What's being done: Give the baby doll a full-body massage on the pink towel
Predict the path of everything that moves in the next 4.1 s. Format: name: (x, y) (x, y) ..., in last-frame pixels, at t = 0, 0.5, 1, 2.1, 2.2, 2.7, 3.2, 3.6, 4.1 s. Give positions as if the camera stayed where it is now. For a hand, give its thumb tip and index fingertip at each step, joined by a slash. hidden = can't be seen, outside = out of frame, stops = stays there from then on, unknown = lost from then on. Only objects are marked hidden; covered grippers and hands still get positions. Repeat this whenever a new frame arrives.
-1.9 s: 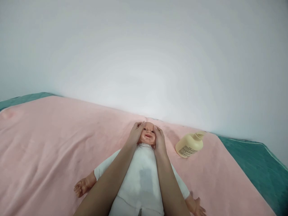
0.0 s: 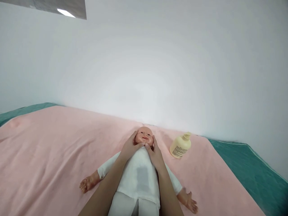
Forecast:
left hand: (144, 142)/(139, 130) (143, 141)/(137, 130) (138, 136)/(137, 130) (140, 137)/(138, 129) (139, 136)/(138, 129) (143, 141)/(138, 130) (140, 137)/(138, 129) (141, 137)/(137, 129) (141, 140)/(137, 129)
right hand: (147, 142)/(153, 134) (147, 142)/(153, 134) (153, 139)/(153, 134) (151, 139)/(153, 134) (152, 139)/(153, 134) (146, 141)/(153, 133) (151, 139)/(153, 134) (148, 139)/(153, 134) (148, 140)/(153, 134)

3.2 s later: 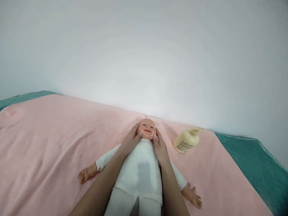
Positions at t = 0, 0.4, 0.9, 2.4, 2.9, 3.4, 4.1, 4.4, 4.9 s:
right hand: (155, 133)/(156, 127) (151, 134)/(156, 127) (151, 135)/(156, 127) (154, 133)/(156, 127) (150, 135)/(156, 127) (152, 134)/(156, 127) (150, 134)/(157, 127) (148, 135)/(156, 127) (153, 134)/(157, 127)

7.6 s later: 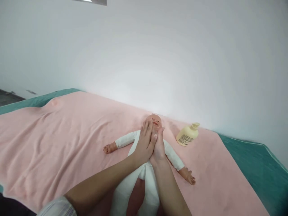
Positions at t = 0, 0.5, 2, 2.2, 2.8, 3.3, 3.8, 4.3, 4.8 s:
left hand: (154, 135)/(155, 121) (140, 134)/(146, 136) (148, 143)/(152, 136) (142, 137)/(145, 132) (135, 137)/(140, 131) (140, 136)/(145, 132) (152, 161)/(157, 157) (145, 139)/(147, 132) (135, 138)/(140, 131)
right hand: (159, 127)/(149, 118) (150, 140)/(142, 138) (150, 161)/(158, 137) (150, 158)/(158, 137) (140, 153)/(142, 138) (152, 157)/(159, 137) (153, 161)/(159, 138) (153, 159)/(159, 138) (138, 164)/(138, 144)

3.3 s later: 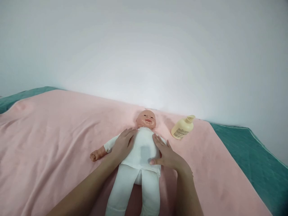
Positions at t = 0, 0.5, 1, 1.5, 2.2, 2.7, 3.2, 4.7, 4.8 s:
left hand: (133, 137)/(138, 131) (148, 163)/(154, 158) (138, 139)/(141, 131) (127, 138)/(133, 129) (129, 135)/(134, 130) (148, 163)/(153, 160) (142, 143)/(144, 132) (127, 136)/(133, 130) (127, 136)/(133, 130)
right hand: (148, 158)/(154, 135) (149, 162)/(154, 135) (149, 160)/(154, 135) (132, 171)/(131, 147) (144, 155)/(151, 134) (150, 165)/(154, 136) (150, 163)/(154, 136) (141, 147)/(146, 131) (140, 147)/(147, 131)

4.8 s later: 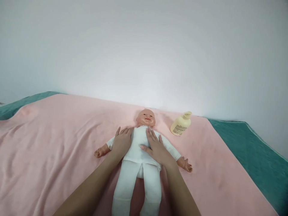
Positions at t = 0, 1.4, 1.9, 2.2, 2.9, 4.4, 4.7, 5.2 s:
left hand: (128, 134)/(134, 129) (101, 147)/(97, 139) (136, 154)/(143, 139) (138, 159)/(144, 143) (128, 145)/(129, 135) (139, 153)/(144, 151) (139, 153)/(144, 152) (105, 129)/(105, 128)
right hand: (141, 144)/(147, 129) (183, 165)/(191, 158) (161, 153)/(164, 142) (152, 159)/(150, 150) (166, 154)/(171, 144) (153, 158)/(152, 151) (151, 158)/(148, 154) (184, 150)/(189, 145)

